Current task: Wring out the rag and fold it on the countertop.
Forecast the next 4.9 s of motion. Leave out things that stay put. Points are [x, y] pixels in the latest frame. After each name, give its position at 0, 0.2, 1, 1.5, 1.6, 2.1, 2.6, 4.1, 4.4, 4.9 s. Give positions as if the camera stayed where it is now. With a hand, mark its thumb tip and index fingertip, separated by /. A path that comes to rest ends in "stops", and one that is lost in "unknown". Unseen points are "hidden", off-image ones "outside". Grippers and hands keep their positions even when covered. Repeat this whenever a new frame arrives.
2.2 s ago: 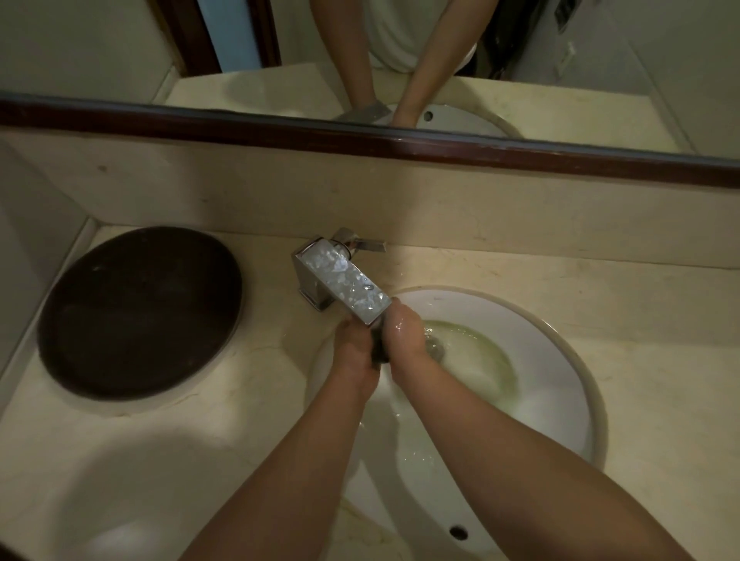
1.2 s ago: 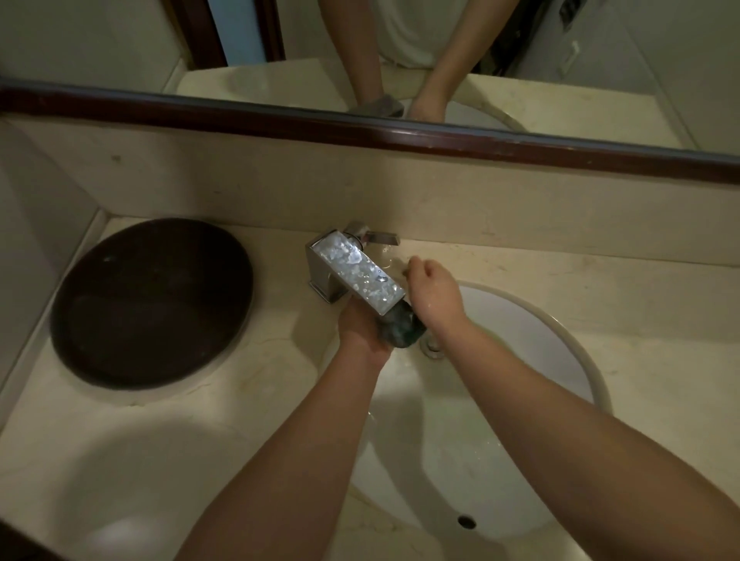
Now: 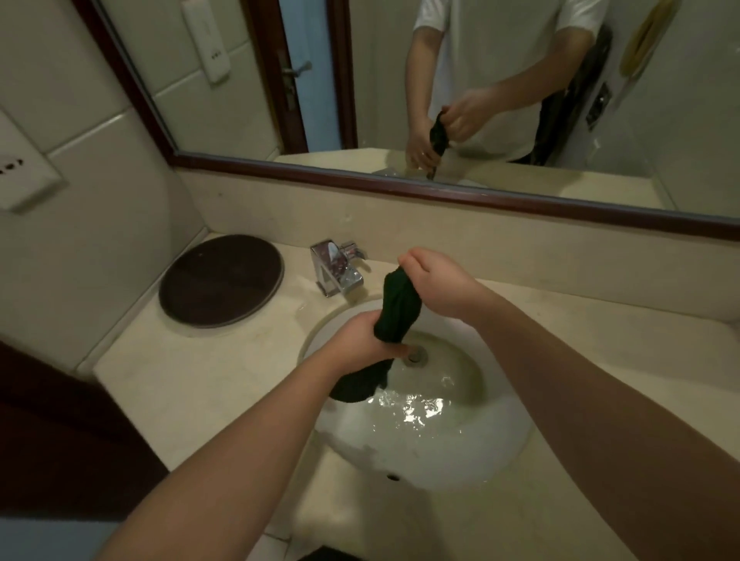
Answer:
dark green rag: [387, 330] [388, 288] [388, 289] [378, 314] [379, 321] [402, 296] [381, 299] [391, 335] [394, 335] [385, 316]
left hand: [411, 347]/[402, 336] [397, 314]/[392, 299] [405, 266]/[399, 258] [389, 286]/[389, 286] [386, 294]/[386, 294] [373, 327]/[395, 273] [392, 275]/[395, 275] [391, 362]/[383, 353] [389, 355]/[395, 336] [380, 290]/[382, 291]
right hand: [398, 255]/[397, 273] [429, 222]/[417, 239] [372, 297]/[369, 303] [367, 324]/[380, 330] [385, 334]/[392, 335] [390, 317]/[397, 322] [376, 317]/[400, 304] [396, 327]/[402, 328] [398, 345]/[403, 319] [398, 298]/[399, 292]

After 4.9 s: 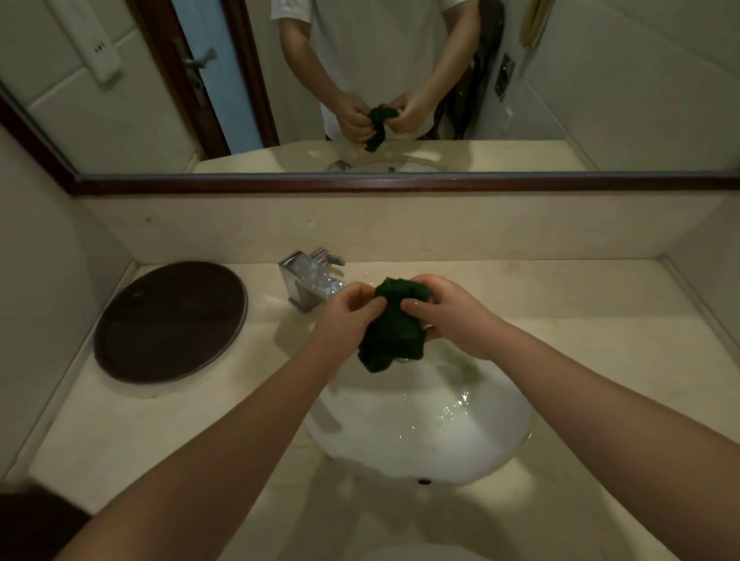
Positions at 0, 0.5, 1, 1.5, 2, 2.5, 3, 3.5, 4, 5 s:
dark green rag: [393, 326] [366, 347] [382, 313] [393, 326] [369, 370] [361, 355] [391, 386] [401, 384] [425, 386] [375, 370]
left hand: [381, 300]/[385, 300] [372, 285]/[378, 296] [339, 260]/[351, 262] [346, 238]/[356, 238] [291, 239]/[309, 249] [247, 237]/[271, 259] [304, 278]/[313, 285] [369, 312]/[383, 310] [415, 344]/[414, 321] [332, 293]/[349, 288]
right hand: [403, 305]/[399, 297] [387, 277]/[377, 283] [412, 248]/[404, 252] [451, 324]/[448, 331] [446, 344]/[443, 366] [455, 347]/[453, 376] [462, 344]/[444, 343] [424, 360]/[401, 341] [420, 304]/[413, 305] [429, 365]/[425, 368]

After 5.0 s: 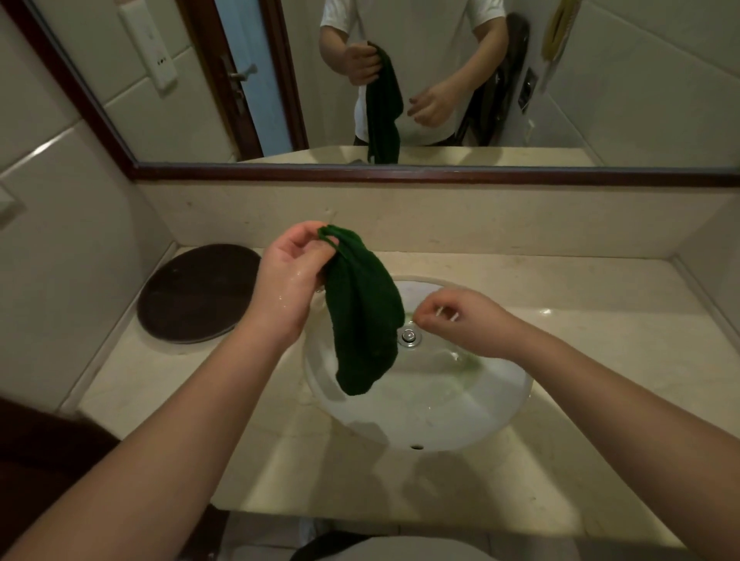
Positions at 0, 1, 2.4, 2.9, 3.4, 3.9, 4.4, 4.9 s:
dark green rag: [363, 310] [191, 278] [221, 392] [254, 382] [254, 376] [261, 354] [259, 357] [216, 289]
left hand: [330, 244]/[344, 238] [149, 229]/[148, 223] [155, 415]/[166, 406] [217, 340]/[213, 329] [219, 415]/[225, 406] [234, 339]/[230, 327] [223, 375]/[228, 361] [198, 305]/[191, 308]
right hand: [416, 321]/[414, 325] [274, 253]/[284, 263] [267, 398]/[271, 406] [291, 345]/[311, 344] [277, 415]/[278, 415] [292, 341]/[306, 342] [279, 349]/[287, 341] [224, 264]/[232, 251]

